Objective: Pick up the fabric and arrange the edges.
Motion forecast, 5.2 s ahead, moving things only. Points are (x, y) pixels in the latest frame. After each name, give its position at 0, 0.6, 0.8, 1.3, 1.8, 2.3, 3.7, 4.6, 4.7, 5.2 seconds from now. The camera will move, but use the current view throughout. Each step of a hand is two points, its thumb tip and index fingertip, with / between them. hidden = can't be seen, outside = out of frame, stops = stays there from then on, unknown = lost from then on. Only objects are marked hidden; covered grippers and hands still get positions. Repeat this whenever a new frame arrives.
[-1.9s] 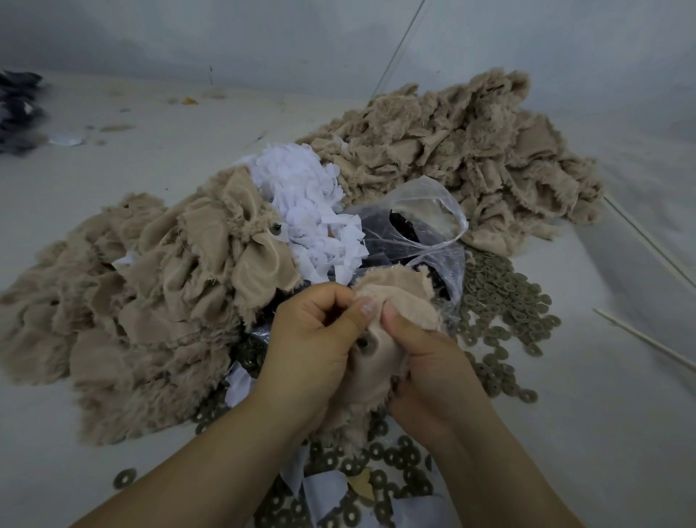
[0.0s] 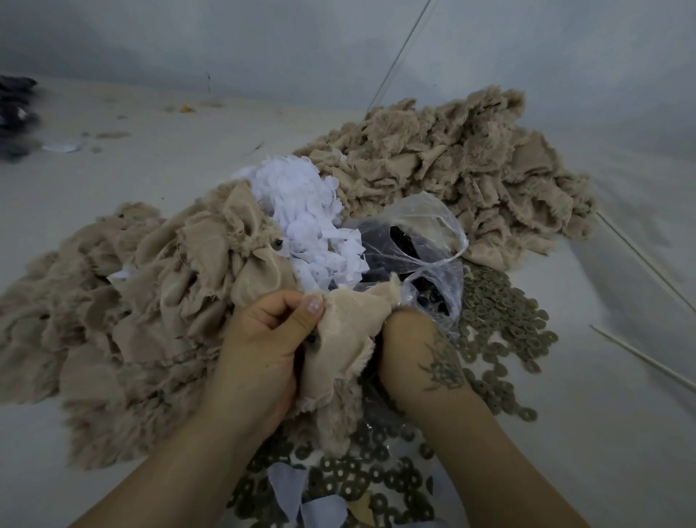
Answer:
beige furry fabric piece: (339, 354) (344, 358) (344, 358) (333, 361) (354, 367) (371, 371) (363, 368) (368, 370) (367, 370) (357, 387)
left hand: (319, 300)/(332, 311) (331, 308)/(338, 319) (329, 309)/(338, 320) (314, 302)/(324, 311) (351, 311)/(349, 323) (373, 326)/(368, 336) (364, 317)/(363, 328) (365, 326)/(365, 341) (363, 324)/(360, 339) (353, 329)/(361, 337)

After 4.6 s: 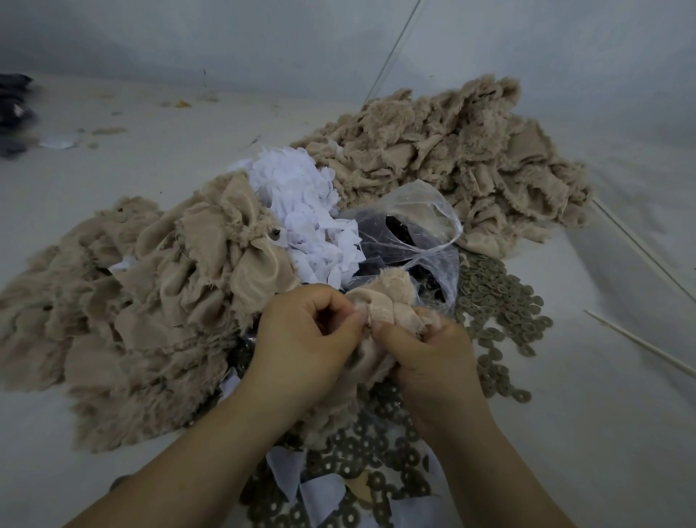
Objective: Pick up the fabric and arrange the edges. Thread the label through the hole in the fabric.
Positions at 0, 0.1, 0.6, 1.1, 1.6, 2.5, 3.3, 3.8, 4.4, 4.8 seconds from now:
beige furry fabric piece: (364, 354) (364, 354) (354, 371) (339, 364) (328, 366) (321, 366) (320, 364) (319, 365) (319, 365) (333, 360)
white fabric label: hidden hidden hidden hidden hidden hidden hidden hidden (354, 242) (326, 280)
left hand: (361, 311)/(361, 324) (359, 309)/(356, 323) (350, 314)/(358, 322) (338, 261)/(334, 272) (313, 295)/(306, 309) (318, 264)/(329, 259) (316, 262)/(330, 246) (323, 247)/(327, 245) (346, 217)/(345, 233) (326, 247)/(334, 261)
right hand: (371, 323)/(378, 331) (371, 325)/(375, 316) (364, 328)/(359, 300) (370, 309)/(371, 271) (362, 317)/(355, 282) (340, 300)/(341, 238) (341, 299)/(346, 234) (337, 301)/(339, 251) (342, 307)/(347, 305) (365, 313)/(373, 269)

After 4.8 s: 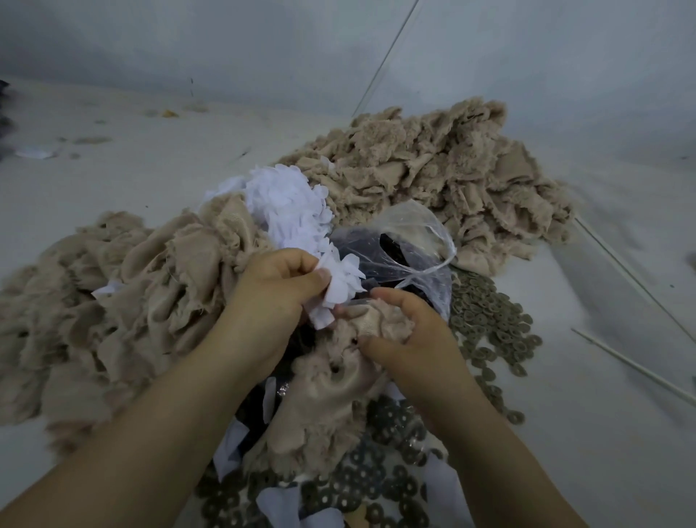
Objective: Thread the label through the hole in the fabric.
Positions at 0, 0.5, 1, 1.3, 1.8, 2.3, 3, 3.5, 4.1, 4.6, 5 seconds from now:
beige furry fabric piece: (328, 386) (335, 452) (337, 422) (340, 418) (328, 417) (329, 414) (324, 414) (323, 422) (320, 422) (321, 421) (324, 416)
white fabric label: (322, 305) (373, 329) (370, 342) (365, 345) (346, 361) (350, 358) (355, 357) (358, 367) (376, 384) (369, 406) (383, 393)
left hand: (322, 271)/(330, 285) (377, 347)/(373, 343) (359, 326)/(368, 312) (346, 314)/(357, 323) (327, 319)/(352, 333) (349, 325)/(359, 331) (344, 312)/(348, 301) (361, 341)/(373, 344) (363, 339)/(368, 345) (359, 348)/(361, 352) (366, 347)/(367, 344)
right hand: (361, 337)/(368, 292) (361, 343)/(364, 321) (355, 336)/(370, 311) (362, 345)/(365, 337) (350, 354)/(352, 306) (364, 353)/(362, 345) (372, 356)/(367, 347) (372, 344)/(381, 320) (362, 341)/(376, 332) (362, 351)/(366, 336) (369, 352)/(371, 344)

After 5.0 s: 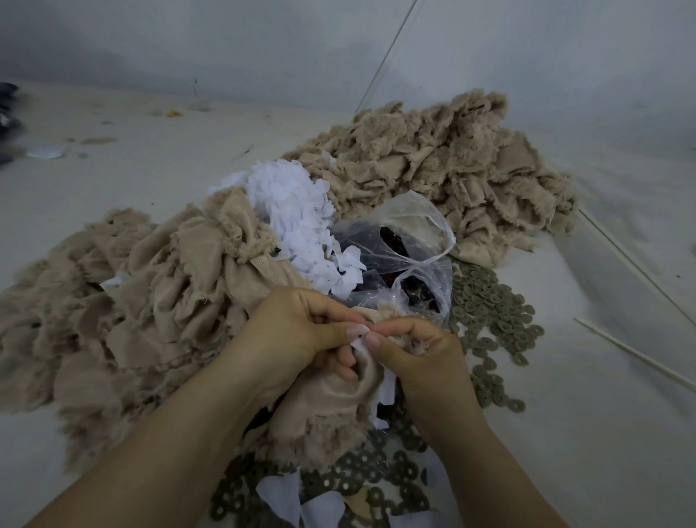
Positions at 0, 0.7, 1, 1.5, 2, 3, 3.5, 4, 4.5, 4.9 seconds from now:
beige furry fabric piece: (324, 401) (330, 405) (335, 407) (337, 405) (337, 407) (342, 405) (339, 407) (340, 410) (339, 409) (342, 414)
white fabric label: (383, 379) (383, 376) (384, 380) (382, 383) (375, 383) (365, 336) (362, 338) (362, 337) (380, 387) (376, 385)
left hand: (365, 334)/(366, 332) (358, 318)/(365, 325) (357, 319)/(367, 326) (354, 318)/(364, 330) (352, 314)/(364, 331) (357, 320)/(362, 334) (353, 323)/(358, 337) (359, 327)/(366, 341) (363, 323)/(367, 335) (359, 320)/(364, 329)

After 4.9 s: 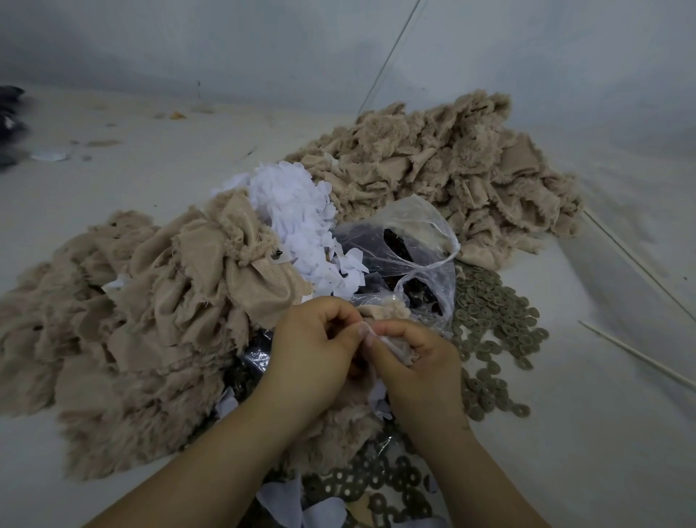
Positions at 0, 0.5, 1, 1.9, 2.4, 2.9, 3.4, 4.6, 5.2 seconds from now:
beige furry fabric piece: (344, 419) (337, 406) (360, 404) (340, 385) (338, 382) (336, 386) (342, 403) (332, 413) (331, 426)
white fabric label: (378, 390) (382, 391) (389, 384) (371, 337) (368, 354) (366, 353) (383, 380) (366, 386) (341, 384)
left hand: (361, 324)/(366, 333) (359, 329)/(361, 337) (355, 332)/(360, 333) (318, 315)/(336, 303) (321, 328)/(340, 316) (329, 327)/(342, 318) (352, 345)/(363, 341) (362, 344)/(357, 333) (357, 340)/(366, 333)
right hand: (366, 332)/(366, 328) (368, 333)/(369, 335) (370, 334)/(378, 329) (393, 457)/(415, 430) (392, 429)/(409, 404) (380, 419)/(371, 411) (385, 342)/(382, 328) (371, 333)/(359, 323) (358, 344)/(358, 319)

